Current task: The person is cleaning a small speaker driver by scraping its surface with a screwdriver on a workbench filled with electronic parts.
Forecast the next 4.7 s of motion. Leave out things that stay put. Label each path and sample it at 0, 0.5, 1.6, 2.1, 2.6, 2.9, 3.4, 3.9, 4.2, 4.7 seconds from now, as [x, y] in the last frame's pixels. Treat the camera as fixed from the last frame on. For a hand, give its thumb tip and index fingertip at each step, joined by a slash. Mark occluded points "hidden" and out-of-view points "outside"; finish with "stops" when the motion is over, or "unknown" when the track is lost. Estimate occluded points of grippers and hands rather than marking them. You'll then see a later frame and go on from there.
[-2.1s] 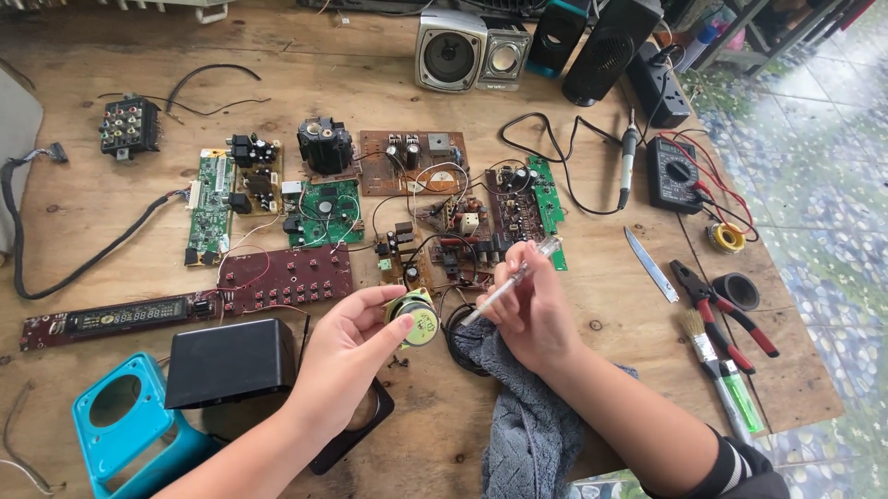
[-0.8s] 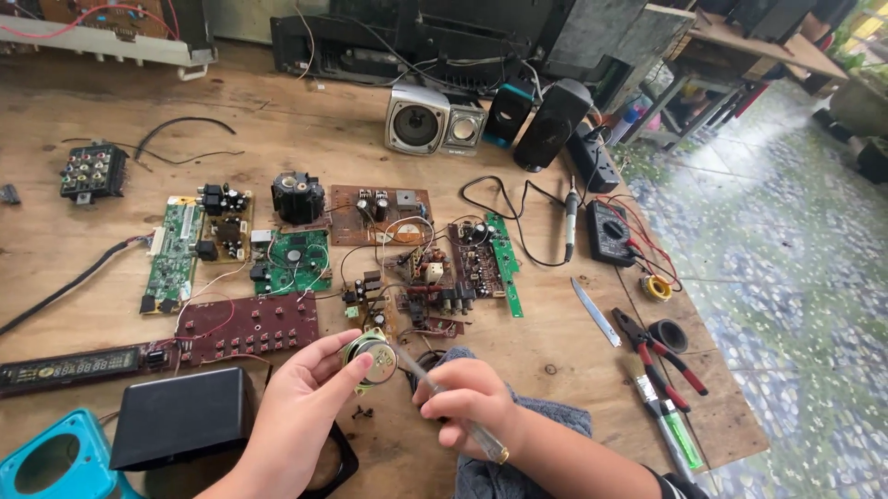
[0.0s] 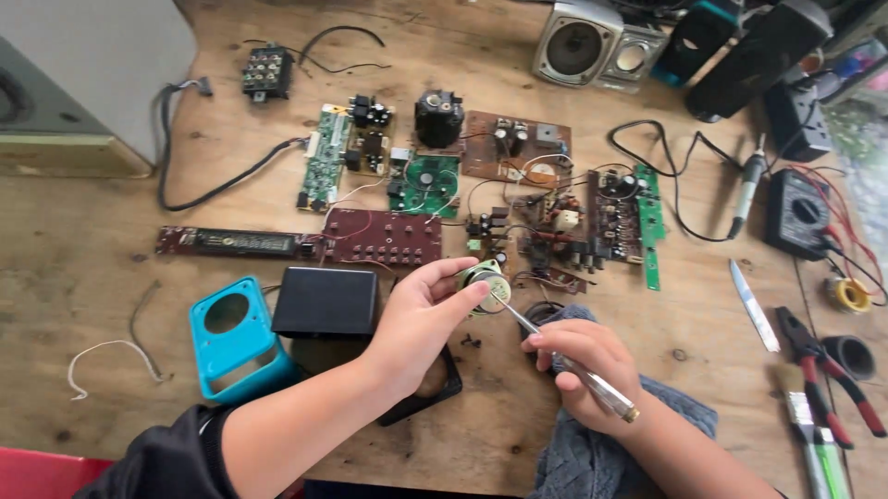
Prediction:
clear-handled tester screwdriver: [566, 358] [566, 358] [572, 354] [579, 358] [594, 367] [596, 396] [599, 389] [587, 370] [588, 366] [602, 388]
right hand: [568, 381]/[538, 341] [561, 380]/[535, 341] [568, 377]/[548, 347] [580, 362]/[564, 343] [575, 366]/[555, 339] [587, 429]/[552, 373] [590, 396]/[562, 367] [575, 377]/[551, 349] [580, 369]/[553, 344] [592, 398]/[561, 363]

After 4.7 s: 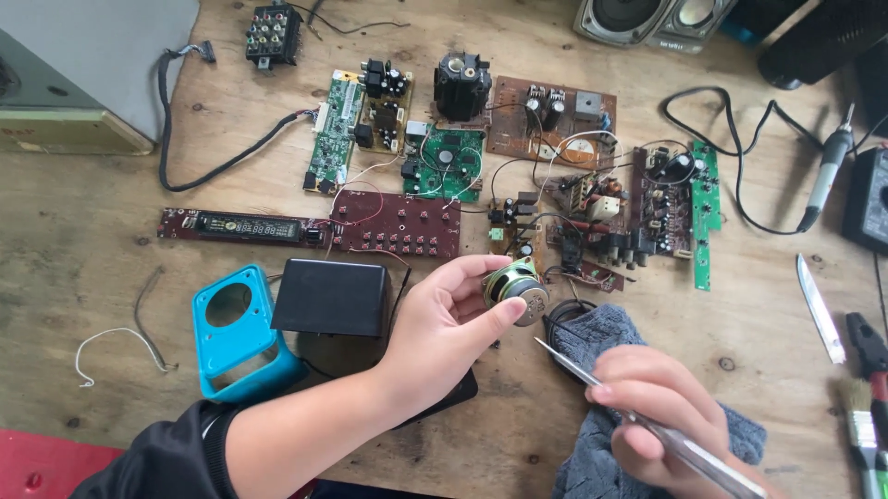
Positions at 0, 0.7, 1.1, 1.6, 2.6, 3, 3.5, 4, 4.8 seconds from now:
small round speaker driver: [516, 294] [520, 297] [530, 305] [518, 296] [518, 295] [524, 301] stops
clear-handled tester screwdriver: [644, 423] [643, 406] [645, 397] [634, 418] [640, 412] [629, 405] [624, 407] [630, 402] [615, 399]
left hand: [519, 307]/[512, 265] [520, 309]/[513, 269] [530, 324]/[525, 278] [525, 321]/[519, 275] [515, 303]/[511, 264] [523, 315]/[519, 272] [524, 312]/[519, 271] [519, 315]/[516, 270] [523, 319]/[521, 276]
right hand: [631, 436]/[594, 385] [647, 430]/[613, 381] [642, 414]/[606, 368] [646, 436]/[613, 408] [661, 438]/[624, 402] [626, 420]/[596, 382] [622, 420]/[591, 382] [650, 431]/[615, 392] [619, 416]/[592, 380]

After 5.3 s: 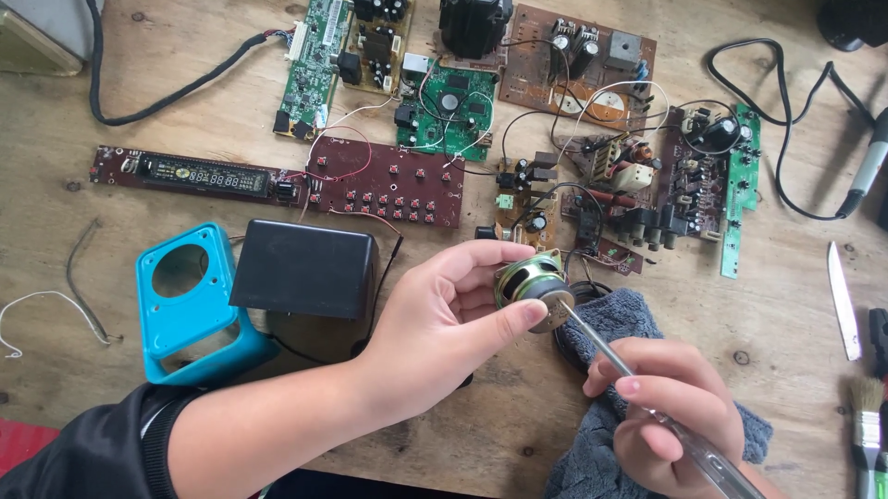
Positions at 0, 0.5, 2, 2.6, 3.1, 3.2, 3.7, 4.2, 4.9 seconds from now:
small round speaker driver: [537, 292] [518, 263] [524, 274] [549, 288] [543, 293] [553, 304] [549, 299] [525, 305] [528, 287]
clear-handled tester screwdriver: [655, 408] [659, 423] [686, 435] [680, 437] [647, 427] [661, 434] [705, 376] [681, 330] [709, 344]
left hand: [535, 308]/[535, 254] [515, 272]/[510, 228] [533, 291]/[525, 230] [545, 306]/[539, 244] [542, 312]/[538, 246] [547, 319]/[542, 252] [539, 309]/[533, 250] [536, 308]/[520, 249] [515, 281]/[504, 240]
right hand: [657, 438]/[626, 388] [682, 469]/[651, 430] [679, 461]/[653, 384] [669, 472]/[627, 398] [647, 460]/[619, 376] [658, 455]/[631, 367] [722, 384]/[661, 319] [712, 327]/[668, 289] [741, 341]/[694, 301]

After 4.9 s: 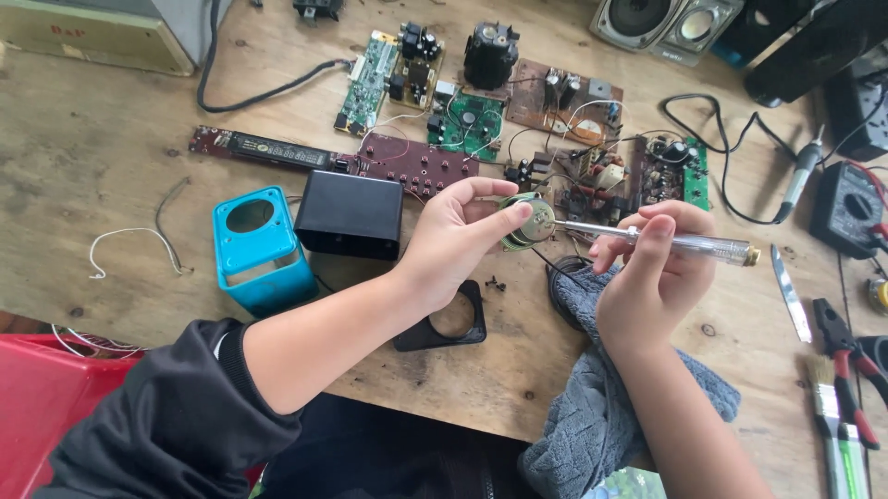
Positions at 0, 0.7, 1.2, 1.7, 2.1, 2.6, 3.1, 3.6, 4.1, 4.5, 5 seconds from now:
small round speaker driver: [529, 220] [533, 207] [533, 220] [539, 221] [528, 217] [522, 212] [537, 223] [538, 246] [525, 227] [523, 222] [519, 217]
clear-handled tester screwdriver: [655, 238] [636, 259] [615, 283] [653, 240] [643, 237] [633, 235] [636, 227] [626, 245] [628, 245] [632, 233] [668, 220]
left hand: [520, 208]/[511, 191] [522, 195]/[511, 176] [536, 216]/[531, 192] [545, 228]/[533, 183] [532, 217]/[515, 167] [526, 204]/[502, 165] [530, 212]/[520, 184] [534, 227]/[533, 208] [527, 209]/[521, 196] [524, 210]/[520, 195] [513, 197]/[511, 187]
right hand: [671, 224]/[644, 216] [622, 251]/[599, 241] [610, 259]/[592, 250] [641, 222]/[612, 223] [630, 218]/[620, 226] [643, 217]/[618, 221] [654, 204]/[632, 219] [624, 223]/[613, 251] [647, 209]/[625, 234] [652, 207]/[629, 220] [714, 203]/[683, 220]

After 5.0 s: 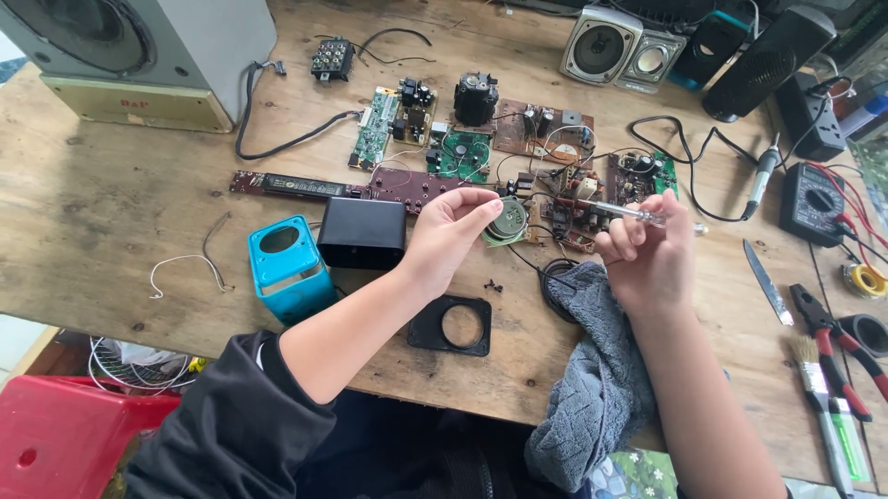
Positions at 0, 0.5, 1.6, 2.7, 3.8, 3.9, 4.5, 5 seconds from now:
clear-handled tester screwdriver: [631, 213] [607, 229] [613, 236] [619, 239] [627, 241] [638, 239] [615, 238] [607, 239]
left hand: [498, 203]/[496, 197] [498, 199]/[500, 199] [496, 199]/[498, 199] [495, 204]/[492, 205] [506, 208]/[492, 215] [501, 204]/[483, 215] [491, 198]/[482, 206] [487, 197]/[484, 201]
right hand: [667, 195]/[643, 211] [639, 206]/[609, 219] [658, 221]/[604, 239] [657, 218]/[616, 238] [689, 223]/[633, 237] [711, 218]/[653, 234] [649, 221]/[621, 231] [631, 220]/[605, 231]

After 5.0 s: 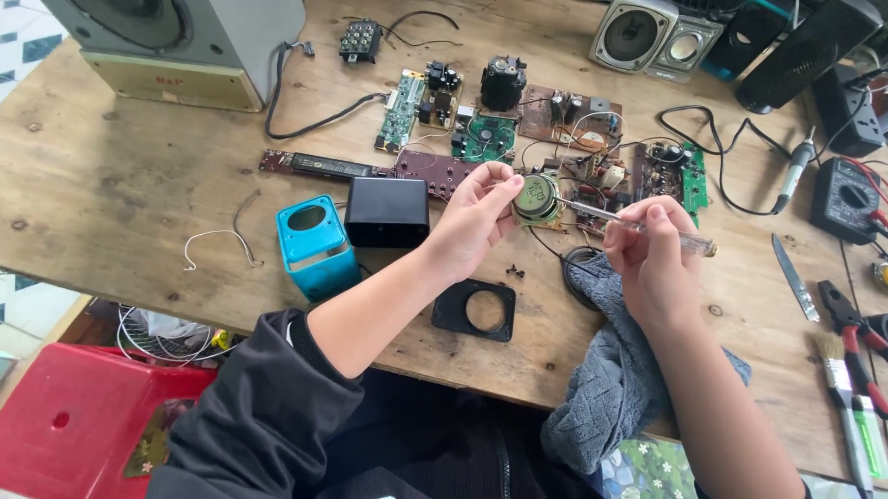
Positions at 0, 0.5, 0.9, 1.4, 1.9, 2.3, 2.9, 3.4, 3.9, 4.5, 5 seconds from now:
small round speaker driver: [536, 198] [534, 201] [534, 199] [532, 200] [532, 205] [535, 202] [533, 209] [536, 211] [526, 211] [527, 214] [519, 209]
clear-handled tester screwdriver: [633, 225] [632, 224] [645, 218] [633, 224] [612, 233] [619, 233] [580, 291] [618, 230] [594, 239] [560, 262] [551, 266]
left hand: [511, 180]/[508, 184] [509, 183]/[506, 187] [510, 182]/[506, 187] [507, 184]/[504, 188] [517, 188]/[512, 191] [516, 182]/[512, 181] [522, 189]/[525, 189] [519, 191]/[531, 188] [500, 199]/[524, 187] [499, 197]/[521, 186] [492, 189]/[509, 176]
right hand: [659, 205]/[631, 217] [659, 204]/[632, 215] [666, 203]/[640, 213] [660, 207]/[633, 217] [633, 221]/[602, 230] [648, 220]/[610, 236] [588, 265]/[562, 304] [647, 215]/[601, 230] [589, 237]/[566, 244] [547, 267]/[536, 264] [545, 266]/[534, 263]

